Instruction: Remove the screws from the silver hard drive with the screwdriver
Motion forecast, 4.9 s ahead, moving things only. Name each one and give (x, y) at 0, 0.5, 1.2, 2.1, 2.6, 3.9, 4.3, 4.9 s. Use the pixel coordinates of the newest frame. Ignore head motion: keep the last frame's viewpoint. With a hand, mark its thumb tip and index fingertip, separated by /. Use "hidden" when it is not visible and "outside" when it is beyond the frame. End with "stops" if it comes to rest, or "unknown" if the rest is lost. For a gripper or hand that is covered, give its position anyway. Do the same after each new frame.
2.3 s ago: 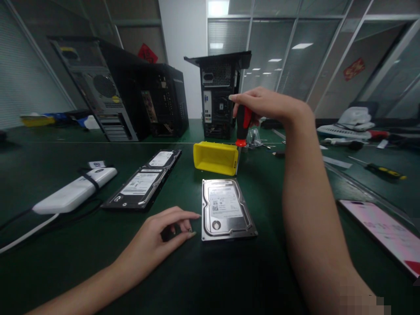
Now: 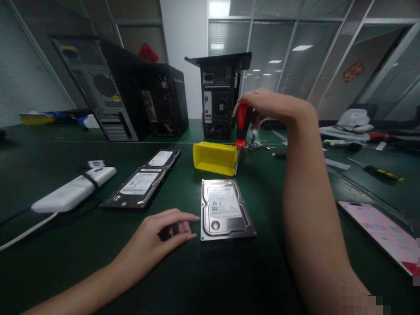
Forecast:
left hand: (191, 231)/(199, 221) (192, 243)/(199, 224) (190, 234)/(199, 223) (192, 232)/(197, 216) (190, 232)/(197, 225) (194, 241)/(170, 259) (194, 239)/(175, 256) (194, 243)/(178, 256)
right hand: (234, 101)/(239, 116) (231, 103)/(234, 117) (228, 102)/(231, 116) (230, 106)/(225, 112) (226, 111)/(236, 120) (228, 100)/(231, 117) (228, 103)/(236, 119) (233, 104)/(234, 117)

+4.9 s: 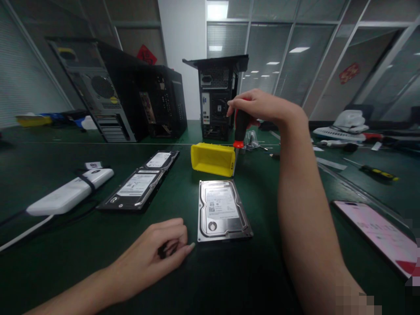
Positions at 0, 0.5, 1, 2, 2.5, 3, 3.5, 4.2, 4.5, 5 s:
left hand: (191, 244)/(175, 258) (190, 242)/(174, 263) (188, 241)/(170, 260) (191, 246)/(189, 252) (189, 247)/(193, 250) (189, 246)/(194, 251) (192, 242)/(195, 251) (187, 204)/(181, 228) (224, 183)/(221, 192) (243, 202)/(244, 201)
right hand: (229, 106)/(230, 119) (233, 108)/(232, 117) (229, 106)/(235, 120) (223, 102)/(226, 118) (224, 106)/(229, 119) (224, 104)/(230, 118) (232, 105)/(232, 117) (223, 106)/(229, 116) (219, 107)/(224, 117) (218, 107)/(224, 117)

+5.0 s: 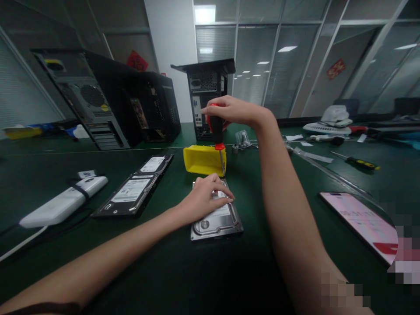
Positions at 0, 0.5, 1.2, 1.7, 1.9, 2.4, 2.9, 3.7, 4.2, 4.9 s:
left hand: (232, 200)/(234, 199) (229, 200)/(231, 199) (223, 203)/(225, 200) (228, 199)/(225, 199) (232, 195)/(231, 195) (231, 199)/(232, 201) (230, 199)/(231, 201) (222, 253)/(230, 192) (207, 238)/(218, 185) (228, 233)/(222, 190)

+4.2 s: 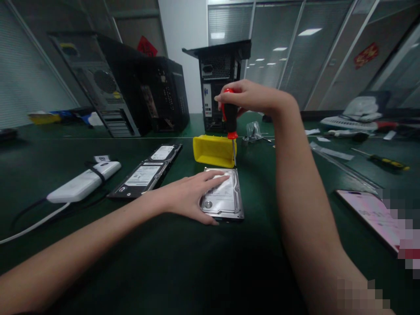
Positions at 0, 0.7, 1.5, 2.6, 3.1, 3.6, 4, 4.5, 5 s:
red and black screwdriver: (232, 129) (232, 127) (235, 125) (235, 125) (234, 126) (233, 125) (234, 125) (235, 125) (251, 118)
left hand: (215, 224)/(228, 175) (236, 222)/(231, 180) (247, 217)/(234, 179) (245, 182)/(247, 186) (242, 181)/(245, 183) (243, 184)/(245, 187) (239, 186)/(246, 188) stops
right hand: (215, 101)/(220, 108) (216, 98)/(220, 104) (223, 108)/(230, 104) (222, 108)/(229, 104) (221, 109)/(228, 104) (220, 109)/(228, 104) (221, 109)/(228, 104) (224, 105)/(231, 103) (238, 90)/(245, 92)

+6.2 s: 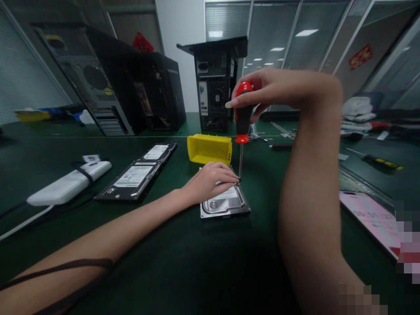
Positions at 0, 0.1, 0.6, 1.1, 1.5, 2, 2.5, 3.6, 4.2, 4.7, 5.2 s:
right hand: (229, 109)/(232, 109) (228, 110)/(231, 110) (228, 110)/(233, 110) (227, 111)/(231, 110) (227, 113)/(230, 112) (225, 114)/(228, 112) (225, 115)/(228, 112) (227, 118)/(238, 110) (240, 94)/(233, 106) (226, 91)/(229, 112) (225, 99)/(225, 109)

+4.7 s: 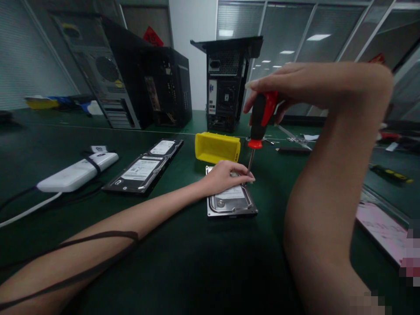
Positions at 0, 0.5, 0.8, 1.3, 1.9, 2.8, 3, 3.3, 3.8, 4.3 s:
right hand: (245, 90)/(244, 112) (244, 98)/(241, 108) (257, 97)/(242, 99) (251, 103)/(251, 107) (249, 102)/(247, 106) (259, 92)/(240, 90) (258, 95)/(240, 97) (253, 99)/(247, 104) (252, 100)/(252, 106) (246, 99)/(245, 110)

